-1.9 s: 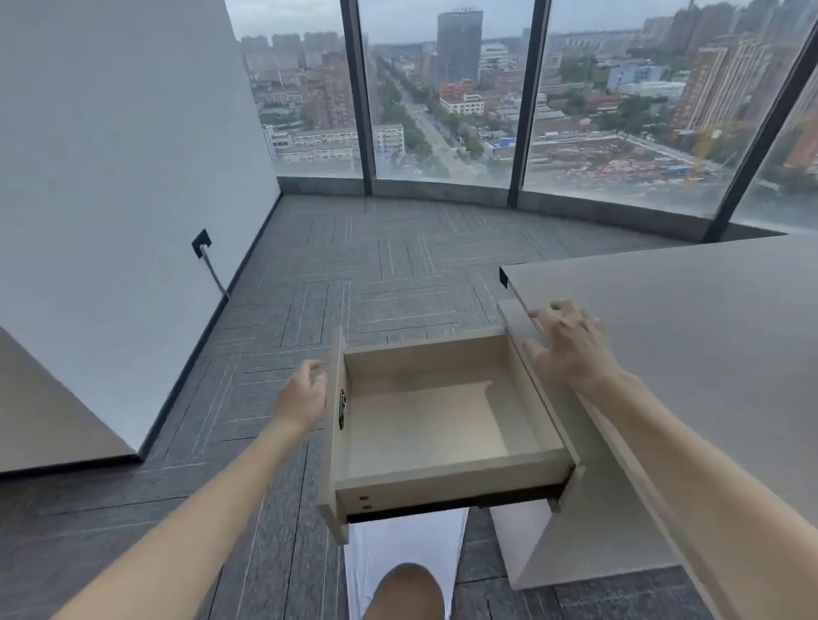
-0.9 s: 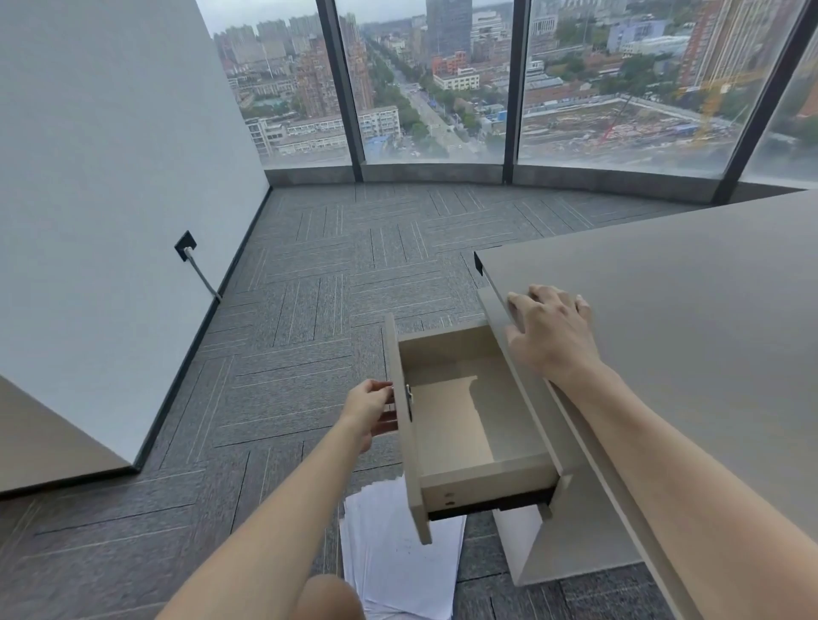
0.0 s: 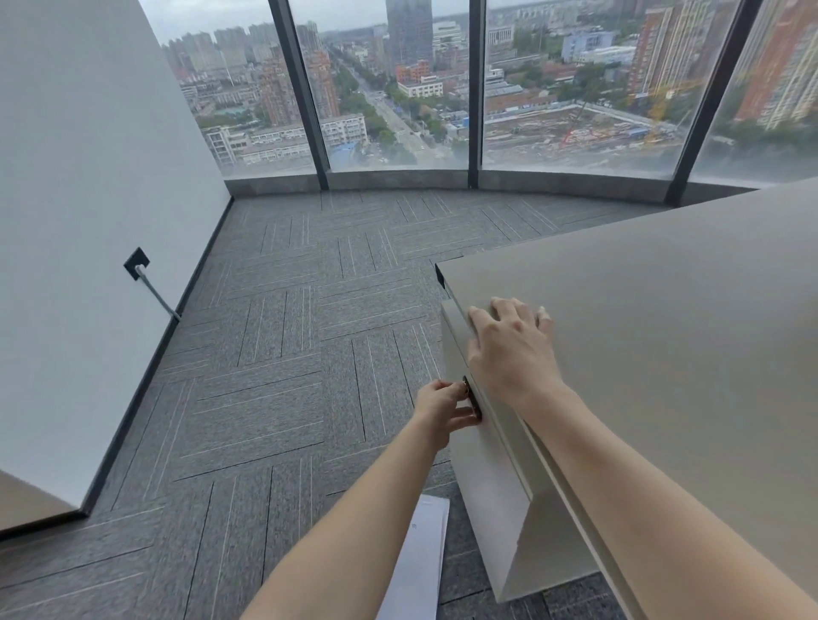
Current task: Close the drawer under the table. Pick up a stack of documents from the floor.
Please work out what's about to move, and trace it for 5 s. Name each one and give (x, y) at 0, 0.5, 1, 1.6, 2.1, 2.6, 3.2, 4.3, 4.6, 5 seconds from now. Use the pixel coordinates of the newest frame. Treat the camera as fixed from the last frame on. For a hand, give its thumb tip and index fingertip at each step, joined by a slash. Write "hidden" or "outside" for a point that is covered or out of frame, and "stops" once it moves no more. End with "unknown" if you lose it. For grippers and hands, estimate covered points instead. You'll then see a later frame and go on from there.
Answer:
stack of white paper documents: (419, 560) (419, 560) (419, 560) (419, 560) (419, 560) (419, 560) (419, 560) (392, 580) (386, 584) (380, 595)
left hand: (471, 389)/(463, 391) (467, 396)/(468, 390) (461, 389)/(468, 398) (346, 411)/(340, 403) (206, 489)/(211, 475) (252, 505)/(248, 502) (309, 545)/(302, 548) (341, 590)/(329, 566) (342, 585)/(320, 583) (341, 588)/(337, 579)
right hand: (478, 338)/(473, 325) (478, 340)/(474, 324) (480, 342)/(475, 326) (422, 379)/(419, 347) (287, 489)/(306, 424) (323, 485)/(337, 457) (384, 522)/(391, 519) (399, 562)/(418, 531) (406, 556)/(424, 533) (404, 565)/(406, 561)

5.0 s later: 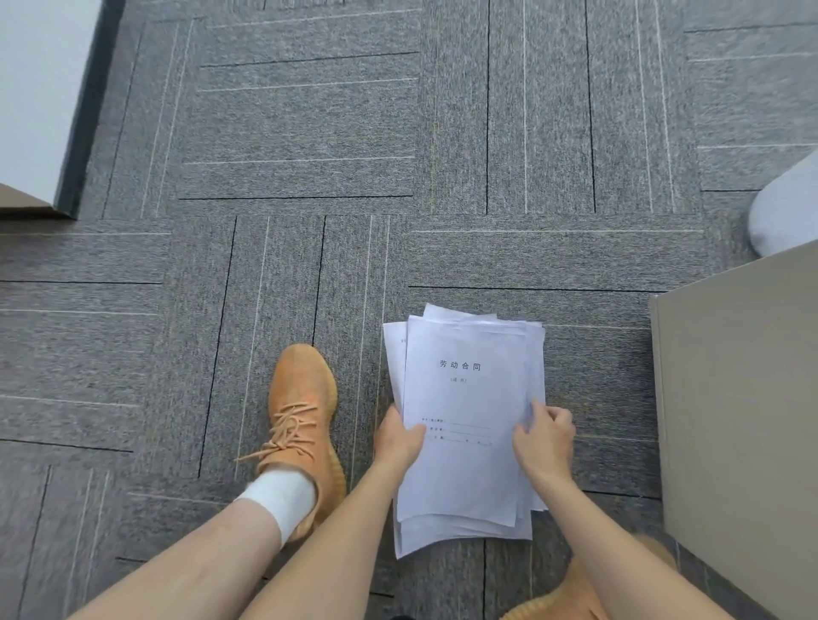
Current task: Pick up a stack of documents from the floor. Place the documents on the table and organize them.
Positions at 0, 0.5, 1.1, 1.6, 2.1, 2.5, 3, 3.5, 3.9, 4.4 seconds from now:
stack of white paper documents: (465, 428) (470, 435) (602, 391) hidden hidden hidden hidden hidden hidden hidden
left hand: (422, 428)/(415, 409) (424, 428)/(420, 404) (323, 385)/(363, 250) unknown
right hand: (523, 429)/(526, 422) (518, 426)/(527, 421) outside unknown

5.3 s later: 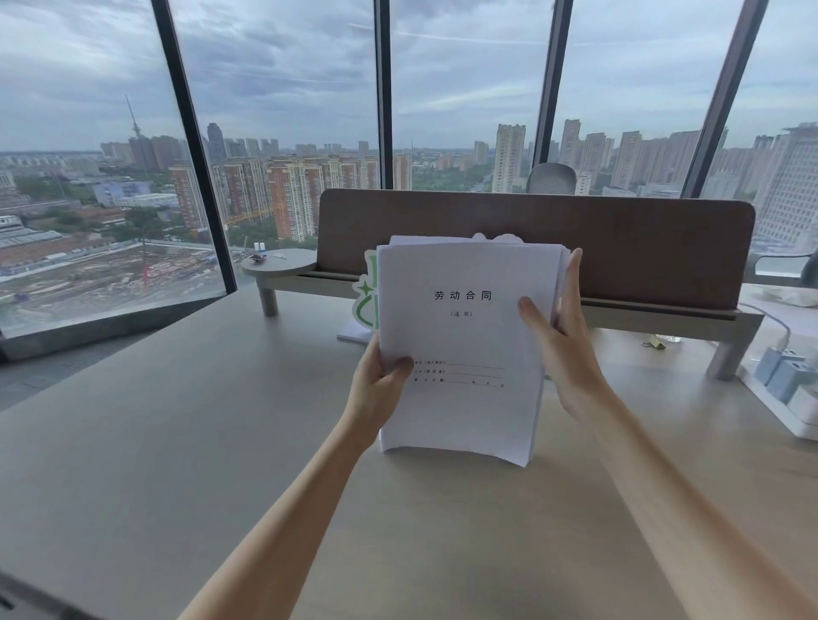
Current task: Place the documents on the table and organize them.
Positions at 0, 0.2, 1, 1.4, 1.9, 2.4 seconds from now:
stack of white paper documents: (464, 348) (464, 345) (454, 342) (451, 345) (370, 352) (252, 367)
left hand: (407, 366)/(410, 335) (411, 359)/(409, 332) (399, 389)/(400, 361) (388, 412)/(404, 395) (306, 403)/(312, 396) (179, 399)/(186, 376)
right hand: (519, 296)/(575, 242) (514, 334)/(516, 315) (501, 373)/(504, 347) (497, 388)/(498, 364) (442, 375)/(421, 343) (309, 375)/(295, 372)

